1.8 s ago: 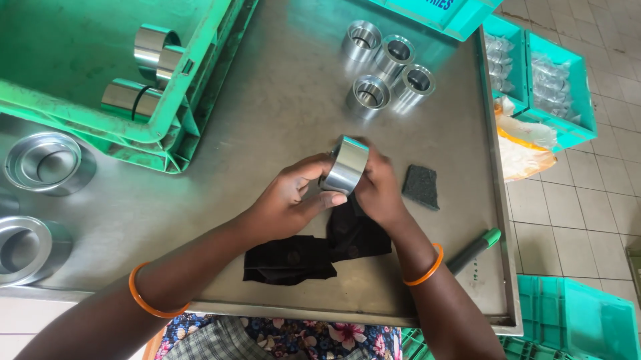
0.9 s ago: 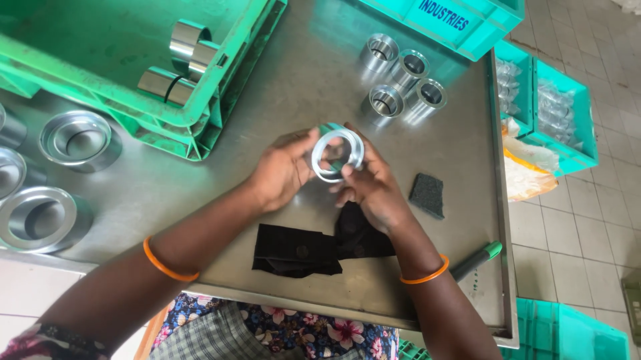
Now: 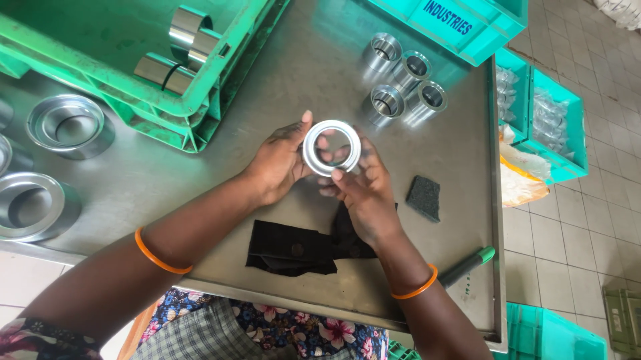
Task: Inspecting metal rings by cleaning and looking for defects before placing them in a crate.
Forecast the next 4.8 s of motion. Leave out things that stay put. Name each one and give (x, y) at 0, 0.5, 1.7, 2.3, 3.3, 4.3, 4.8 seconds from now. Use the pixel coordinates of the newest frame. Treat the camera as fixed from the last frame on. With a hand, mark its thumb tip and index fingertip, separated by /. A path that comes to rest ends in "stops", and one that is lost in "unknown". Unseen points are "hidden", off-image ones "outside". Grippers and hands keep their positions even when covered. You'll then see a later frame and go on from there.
shiny metal ring: (332, 149) (318, 155) (270, 110) stops
shiny metal ring: (386, 104) (386, 104) (378, 129) (360, 173) (366, 171) (349, 173) (348, 190)
left hand: (303, 113)/(328, 133) (290, 104)/(343, 125) (330, 151)/(330, 117) (357, 198)/(352, 174) (359, 208)/(365, 178) (352, 211)/(357, 186) (352, 206)/(354, 196)
right hand: (331, 173)/(346, 133) (335, 179)/(335, 145) (375, 142)/(382, 127) (374, 167)/(366, 140) (354, 176)/(350, 154) (360, 170)/(346, 179) (360, 148)/(358, 158)

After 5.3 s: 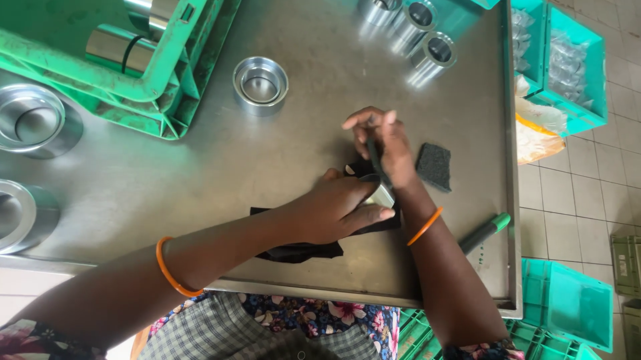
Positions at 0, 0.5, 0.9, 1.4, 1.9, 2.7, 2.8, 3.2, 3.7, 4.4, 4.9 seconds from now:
shiny metal ring: (379, 196) (369, 197) (369, 191) (368, 194) (362, 164) (374, 138) (382, 139) (368, 139) (369, 173) stops
thin dark abrasive sheet: (376, 160) (363, 157) (366, 155) hidden hidden (432, 151) hidden hidden hidden (381, 152) (375, 143)
left hand: (387, 216)/(378, 202) (376, 222)/(376, 203) (367, 215)/(374, 203) (364, 219)/(374, 201) (373, 198)/(372, 177) (375, 176)/(387, 162) (378, 177)/(393, 161) (371, 177)/(382, 142) (373, 192)/(368, 188) (368, 204)/(381, 190) (366, 202)/(381, 187)
right hand: (398, 114)/(347, 129) (377, 117)/(331, 134) (373, 114)/(333, 130) (367, 127)/(333, 132) (377, 115)/(374, 103) (368, 146)/(357, 115) (385, 136)/(384, 96) (400, 138)/(376, 112) (389, 109)/(374, 112) (379, 112)/(338, 113) (373, 107)/(344, 111)

